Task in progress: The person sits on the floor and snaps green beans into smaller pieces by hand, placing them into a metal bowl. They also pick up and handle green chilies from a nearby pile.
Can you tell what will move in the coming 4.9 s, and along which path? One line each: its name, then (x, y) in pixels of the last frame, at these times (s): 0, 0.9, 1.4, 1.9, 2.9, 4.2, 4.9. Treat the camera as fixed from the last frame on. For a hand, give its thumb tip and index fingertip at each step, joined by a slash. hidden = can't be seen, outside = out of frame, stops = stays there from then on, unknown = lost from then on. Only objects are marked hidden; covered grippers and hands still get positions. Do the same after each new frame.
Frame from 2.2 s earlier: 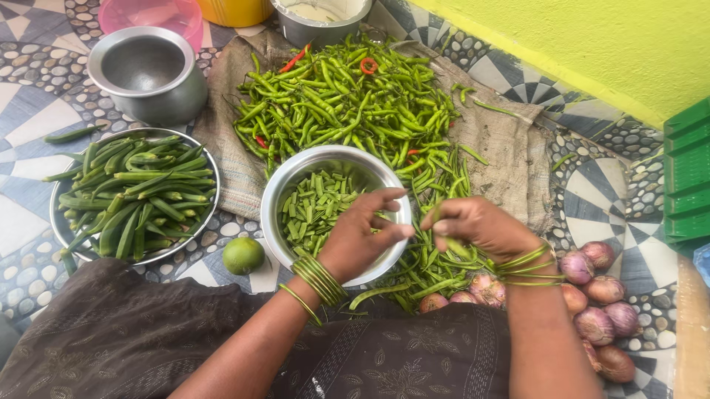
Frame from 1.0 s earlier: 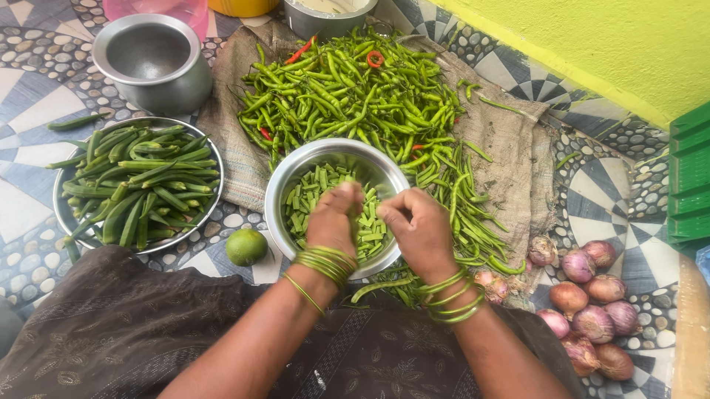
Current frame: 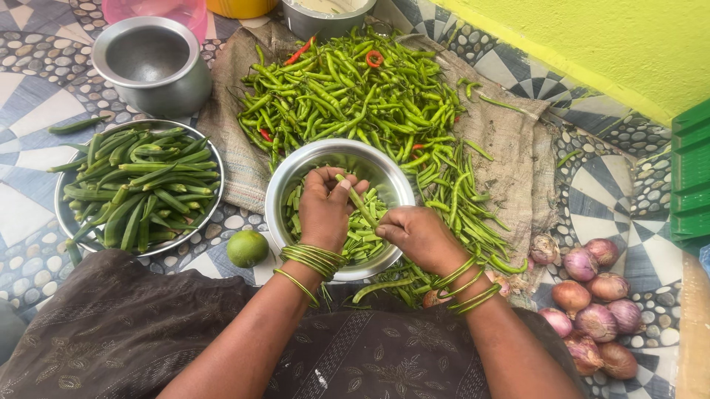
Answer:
green bean: (358, 202) (370, 204) (369, 194) (342, 175) (350, 194) (368, 196) hidden
left hand: (347, 180)/(341, 168) (359, 200)/(368, 202) (360, 201)/(356, 190) (339, 184)/(334, 183) (334, 197)/(338, 190) (344, 180)/(351, 171) (372, 232)/(371, 234)
right hand: (380, 231)/(384, 231) (387, 221)/(389, 223) (424, 246)/(423, 228) (349, 186)/(352, 182) (372, 212)/(369, 188) (377, 198)/(370, 198) (413, 177)/(413, 175)

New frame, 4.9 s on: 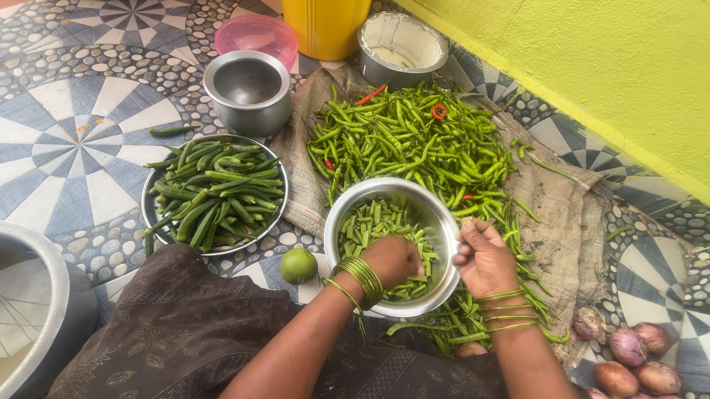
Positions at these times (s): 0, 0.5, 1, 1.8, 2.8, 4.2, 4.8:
left hand: (419, 270)/(418, 271) (406, 277)/(419, 273) (400, 239)/(399, 231) (381, 206)/(365, 205) (398, 217)/(396, 217) (371, 212)/(371, 216) (452, 227)/(458, 191)
right hand: (466, 224)/(465, 222) (430, 253)/(428, 251) (427, 271)/(424, 264) (393, 273)/(394, 266) (437, 254)/(439, 262) (540, 226)/(552, 210) (460, 211)/(454, 201)

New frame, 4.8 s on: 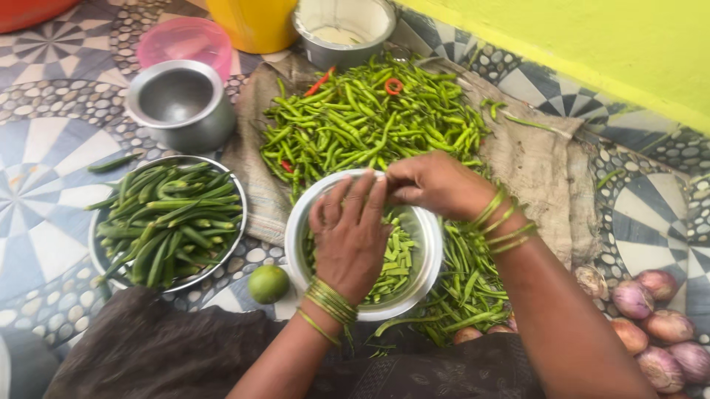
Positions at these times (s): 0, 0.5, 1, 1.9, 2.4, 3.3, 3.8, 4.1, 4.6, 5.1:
green bean: hidden (399, 263) (389, 247) (381, 259) (376, 250) (376, 255) (360, 232) (357, 238) (367, 246) (362, 234)
left hand: (386, 223)/(379, 180) (387, 272)/(387, 263) (382, 260)/(381, 248) (371, 249)/(378, 262) (371, 257)/(387, 260) (371, 257)/(377, 251) (350, 239)/(360, 226) (337, 244)/(337, 236) (348, 245)/(343, 241) (363, 244)/(363, 246)
right hand: (396, 199)/(388, 187) (408, 260)/(409, 251) (385, 254)/(386, 232) (387, 254)/(391, 258) (443, 260)/(435, 252) (389, 259)/(389, 264) (383, 281)/(388, 250) (377, 241)/(377, 229) (359, 259)/(364, 242) (382, 226)/(368, 230)

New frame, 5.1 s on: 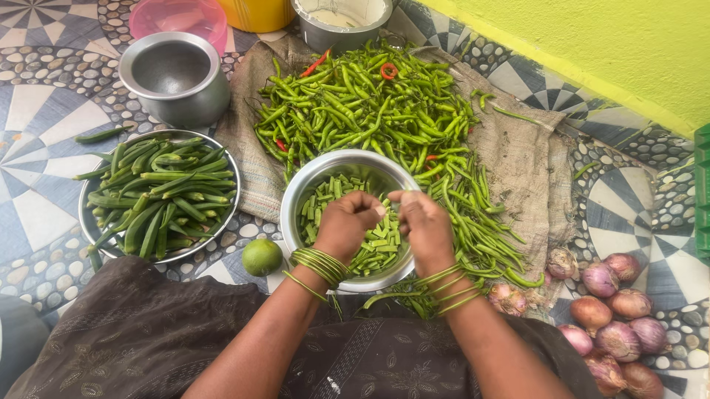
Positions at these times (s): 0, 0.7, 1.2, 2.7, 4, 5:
green bean: (386, 204) (390, 217) hidden (334, 176) (337, 176) (375, 199)
left hand: (387, 212)/(386, 215) (390, 232)/(375, 205) (329, 181)/(326, 180) (318, 176)/(323, 178) (322, 180)/(326, 179) (368, 201)/(372, 199)
right hand: (405, 197)/(391, 202) (404, 208)/(398, 217) (375, 254)/(367, 247) (369, 252)/(360, 252) (383, 296)/(378, 290) (390, 203)/(384, 202)

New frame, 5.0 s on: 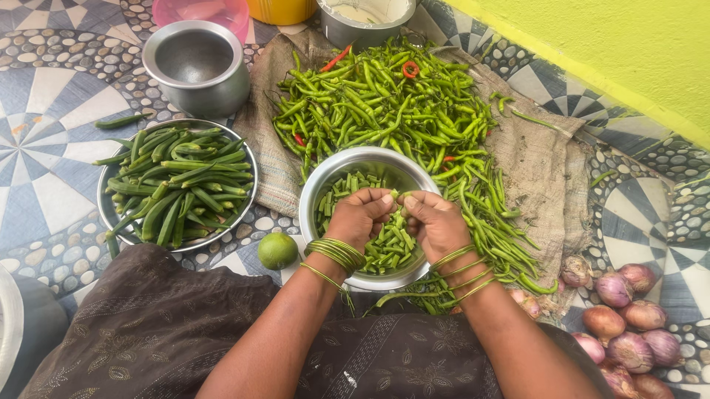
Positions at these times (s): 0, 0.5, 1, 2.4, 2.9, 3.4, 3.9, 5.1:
green bean: hidden hidden hidden (436, 200) (380, 170) (429, 203) (417, 204) (412, 210)
left hand: (389, 198)/(393, 196) (390, 215)/(393, 203) (372, 193)/(361, 207) (430, 207)/(431, 198) (376, 171)/(387, 169) (424, 216)/(426, 211) (419, 215)/(409, 214) (417, 218)/(414, 221)
right hand: (411, 201)/(404, 200) (460, 204)/(458, 192) (487, 202)/(490, 204) (456, 192)/(450, 200) (397, 289)/(389, 281) (449, 184)/(453, 179) (419, 204)/(418, 207) (418, 209)/(417, 208)

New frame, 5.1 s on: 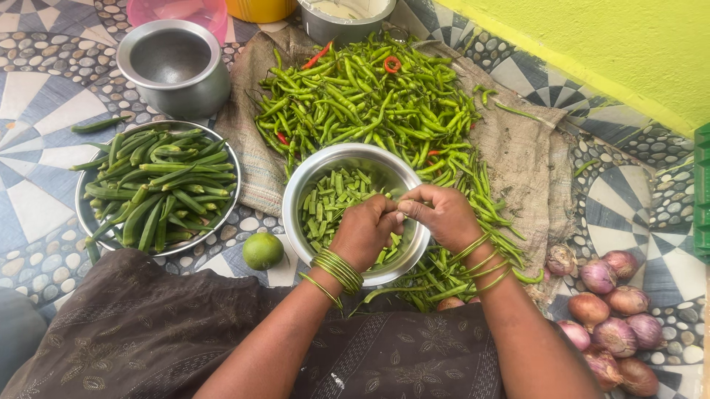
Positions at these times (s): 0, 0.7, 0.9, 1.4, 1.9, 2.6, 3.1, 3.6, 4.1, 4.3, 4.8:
green bean: (396, 206) (363, 167) (394, 195) (382, 187) (369, 179) (393, 196) (392, 196) hidden hidden hidden hidden
left hand: (401, 214)/(398, 217) (346, 174)/(350, 176) (392, 203)/(392, 199) (401, 209)/(392, 199) (368, 183)/(371, 197) (394, 213)/(390, 203) (382, 197)/(373, 195) (357, 197)/(348, 196) (347, 190)/(342, 178) (352, 190)/(350, 179) (401, 206)/(399, 194)
right hand: (402, 204)/(401, 204) (434, 191)/(428, 185) (407, 190)/(407, 179) (400, 195)/(391, 200) (435, 181)/(426, 199) (396, 203)/(391, 193) (402, 211)/(407, 230) (464, 184)/(460, 179) (442, 199)/(447, 190) (457, 177)/(458, 176) (416, 176)/(410, 170)

